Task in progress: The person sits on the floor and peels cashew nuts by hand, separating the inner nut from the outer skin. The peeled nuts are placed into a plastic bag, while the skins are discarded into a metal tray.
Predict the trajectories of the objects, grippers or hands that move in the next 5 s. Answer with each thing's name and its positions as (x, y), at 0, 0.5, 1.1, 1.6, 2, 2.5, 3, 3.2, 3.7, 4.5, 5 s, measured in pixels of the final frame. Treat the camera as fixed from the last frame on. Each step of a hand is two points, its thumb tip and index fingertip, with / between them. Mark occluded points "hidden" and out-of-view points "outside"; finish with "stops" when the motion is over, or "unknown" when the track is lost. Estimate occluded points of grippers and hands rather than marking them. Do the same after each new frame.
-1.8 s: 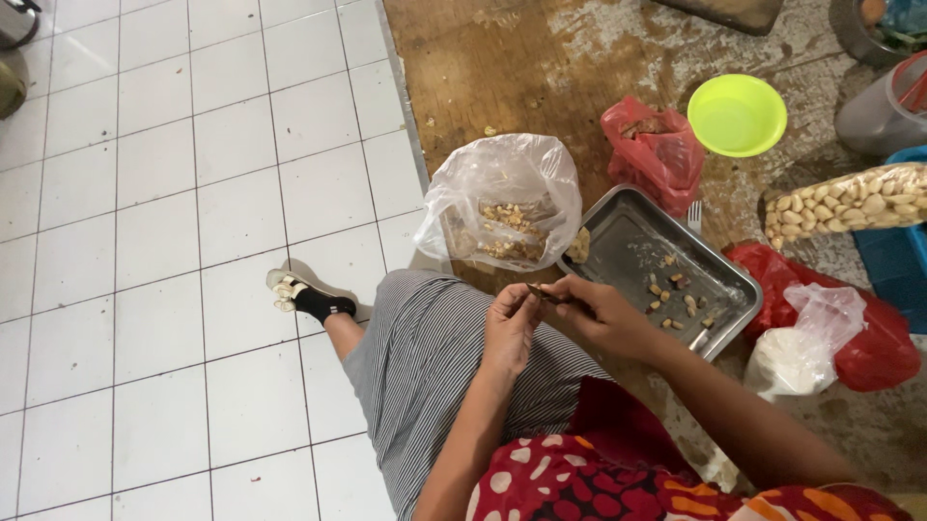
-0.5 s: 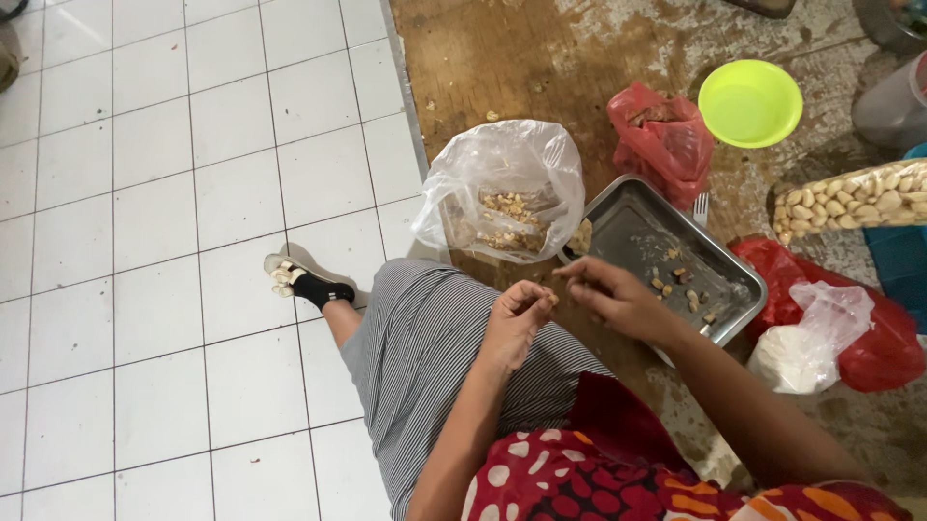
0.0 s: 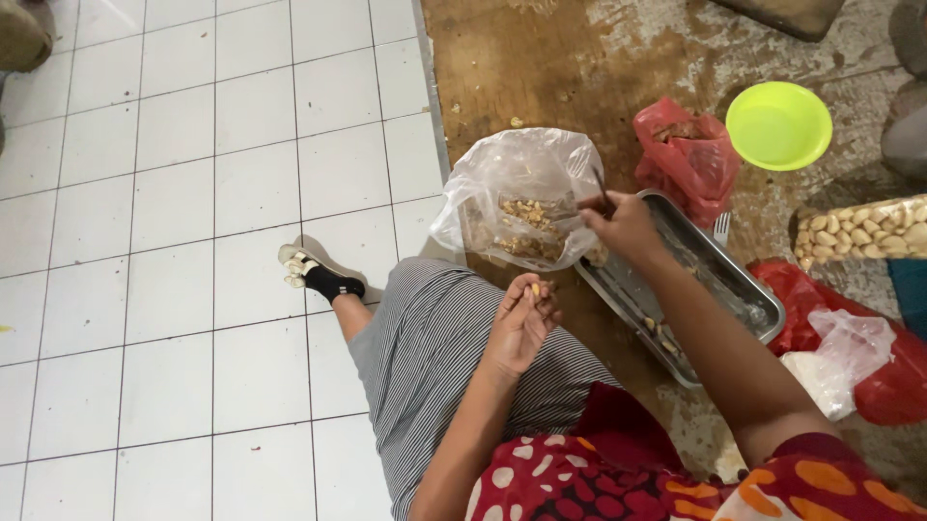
small knife with dark handle: (601, 192) (596, 214) (561, 288) (558, 291) (555, 291) (556, 288) (572, 277) (576, 274) (584, 189) (588, 190) (593, 199)
right hand: (580, 215)/(581, 204) (583, 224)/(580, 208) (561, 303)/(547, 275) (562, 304)/(547, 274) (557, 303)/(547, 277) (564, 300)/(552, 277) (570, 296)/(555, 281) (575, 294)/(557, 281) (562, 208)/(564, 205) (566, 201)/(577, 201) (579, 206)/(582, 195)

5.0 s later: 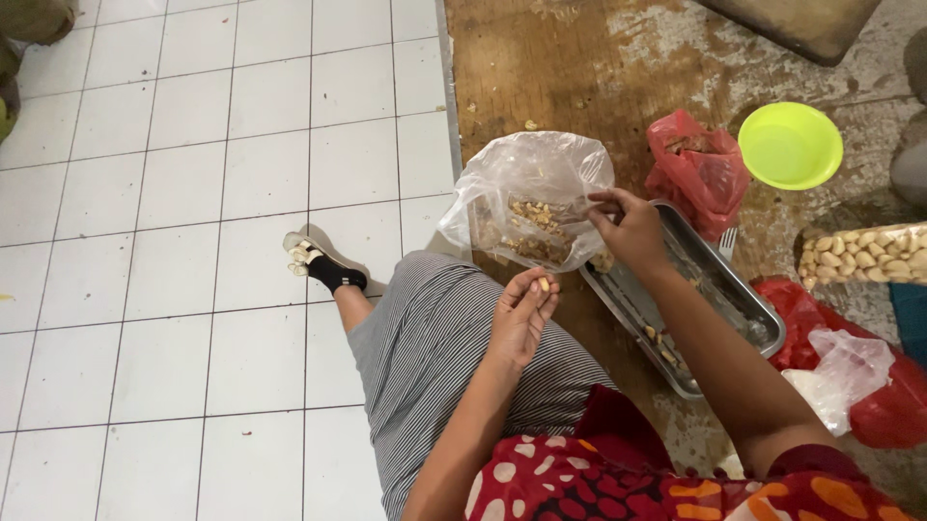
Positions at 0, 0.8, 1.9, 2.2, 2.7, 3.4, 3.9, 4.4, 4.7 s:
small knife with dark handle: (603, 207) (544, 264) (549, 275) (574, 236) (552, 274) hidden hidden hidden (728, 344)
left hand: (537, 284)/(540, 274) (534, 282)/(532, 276) (539, 281)/(537, 280) (537, 281)/(536, 277) (531, 286)/(534, 289) (522, 296)/(537, 296) (522, 300)/(534, 296) (532, 304)/(542, 300) (535, 304)/(545, 300)
right hand: (589, 213)/(592, 202) (568, 275)/(557, 252) (566, 295)/(556, 273) (573, 244)/(569, 225) (551, 295)/(548, 270) (904, 229)/(911, 225) outside (825, 264)/(835, 257) (715, 333)/(717, 320)

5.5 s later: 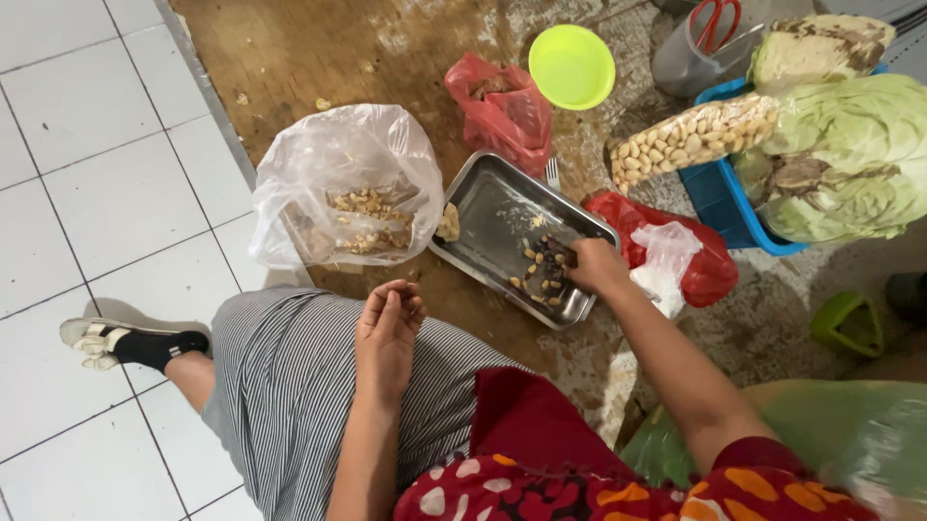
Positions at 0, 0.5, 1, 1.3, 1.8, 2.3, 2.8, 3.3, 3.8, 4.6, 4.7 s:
small knife with dark handle: (582, 253) (587, 249) (591, 261) (583, 261) (659, 220) (822, 99) hidden hidden hidden (799, 126) (850, 108)
cashew nut: hidden hidden hidden hidden hidden hidden hidden hidden hidden (763, 114) (807, 100)
left hand: (392, 295)/(401, 286) (391, 296)/(400, 286) (390, 297)/(400, 288) (389, 298)/(400, 288) (387, 300)/(396, 291) (384, 298)/(393, 290) (384, 301)/(393, 292) (373, 299)/(398, 303) stops
right hand: (567, 272)/(571, 259) (566, 262)/(560, 260) (582, 275)/(582, 256) (585, 271)/(582, 259) (627, 209)/(623, 201) (797, 101)/(801, 95) (760, 106)/(765, 106) (538, 261)/(537, 254) (529, 273)/(528, 263) (763, 112)/(771, 115) (807, 95)/(817, 92)

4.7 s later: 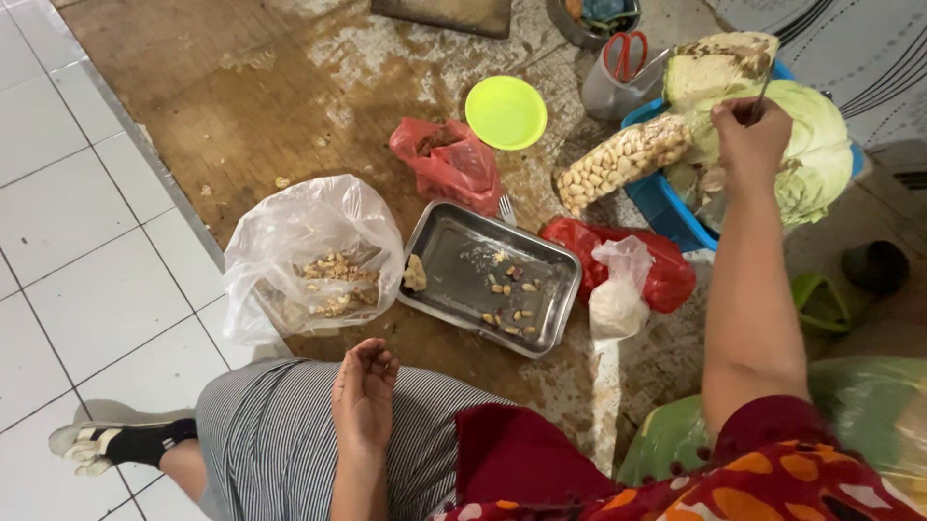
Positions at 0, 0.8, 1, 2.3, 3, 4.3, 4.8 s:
small knife with dark handle: (755, 110) hidden hidden hidden (467, 296) (404, 331) (404, 332)
cashew nut: hidden hidden hidden hidden (434, 315) (388, 325) (386, 324)
left hand: (348, 355)/(370, 345) (350, 355)/(369, 345) (352, 349)/(369, 339) (366, 336)/(382, 327) (411, 332)/(417, 322) (383, 331)/(386, 327) (380, 332)/(387, 332)
right hand: (716, 104)/(724, 101) (633, 128)/(637, 126) (555, 172)/(556, 167) (486, 307)/(482, 298) (444, 314)/(433, 309) (417, 343)/(382, 322) (409, 343)/(379, 321)

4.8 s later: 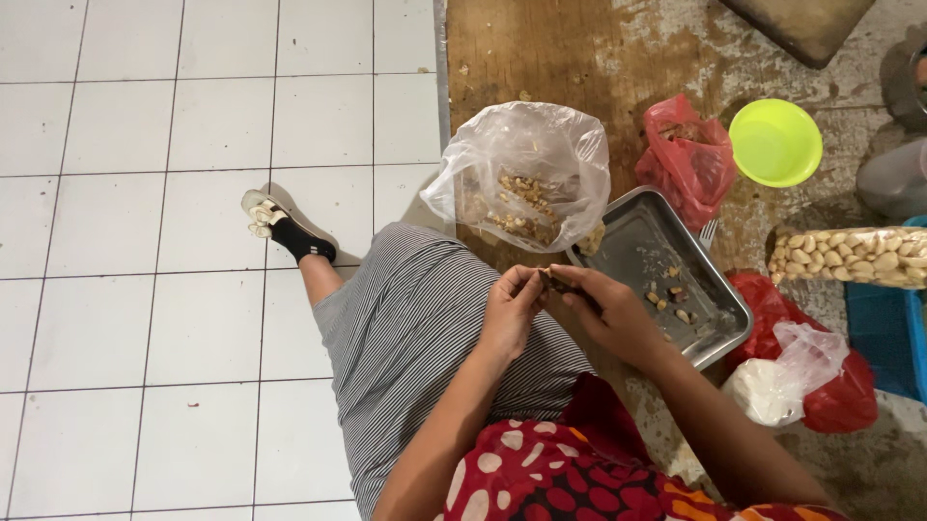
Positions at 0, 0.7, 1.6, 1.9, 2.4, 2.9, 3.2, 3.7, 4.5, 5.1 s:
small knife with dark handle: (571, 288) (576, 244) (533, 247) (544, 271) (545, 274) (550, 252) (591, 202) (568, 194) (840, 246) outside
cashew nut: (545, 272) (547, 276) (528, 264) (524, 262) (527, 264) (538, 270) (520, 262) (520, 262) (759, 239) outside
left hand: (536, 275)/(541, 279) (539, 278)/(545, 267) (519, 263)/(521, 260) (517, 266)/(521, 263) (524, 268)/(521, 271) (533, 270)/(535, 271) (512, 263)/(518, 257) (509, 259)/(521, 255) (492, 276)/(507, 269) (491, 277)/(506, 270)
right hand: (568, 300)/(557, 265) (578, 245)/(567, 222) (557, 262)/(544, 235) (550, 288)/(534, 259) (550, 289)/(536, 259) (559, 269)/(549, 253) (577, 198)/(580, 191) (566, 204)/(555, 189) (757, 246)/(761, 236) outside

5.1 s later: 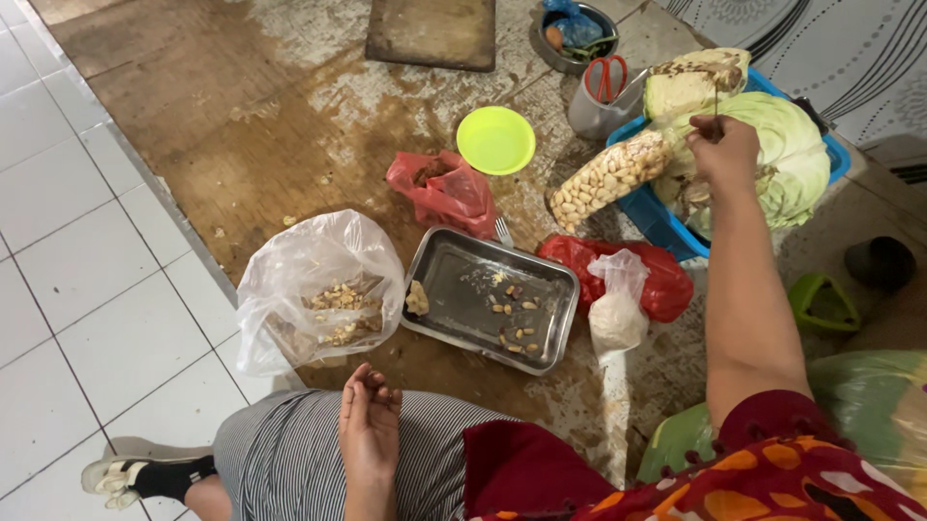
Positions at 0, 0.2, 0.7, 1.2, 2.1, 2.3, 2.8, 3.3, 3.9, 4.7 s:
small knife with dark handle: (716, 119) (698, 124) (509, 254) (485, 277) (421, 337) (415, 340) (416, 356) (414, 360) (407, 362) (421, 348)
cashew nut: hidden hidden hidden hidden (411, 359) (401, 355) stops
left hand: (354, 385)/(365, 368) (358, 386)/(367, 368) (357, 386)/(380, 394) (350, 388)/(373, 379) (404, 366)/(405, 356) (398, 363)/(396, 355) (395, 364)/(392, 360) (396, 365)/(393, 361) (396, 364)/(393, 361) (390, 361)/(389, 352)
right hand: (694, 133)/(694, 121) (662, 127)/(669, 129) (489, 270)/(495, 264) (503, 314)/(506, 300) (423, 376)/(407, 345) (427, 357)/(402, 337) (422, 369)/(393, 346) (420, 372)/(393, 351) (413, 370)/(389, 350) (418, 362)/(395, 347)

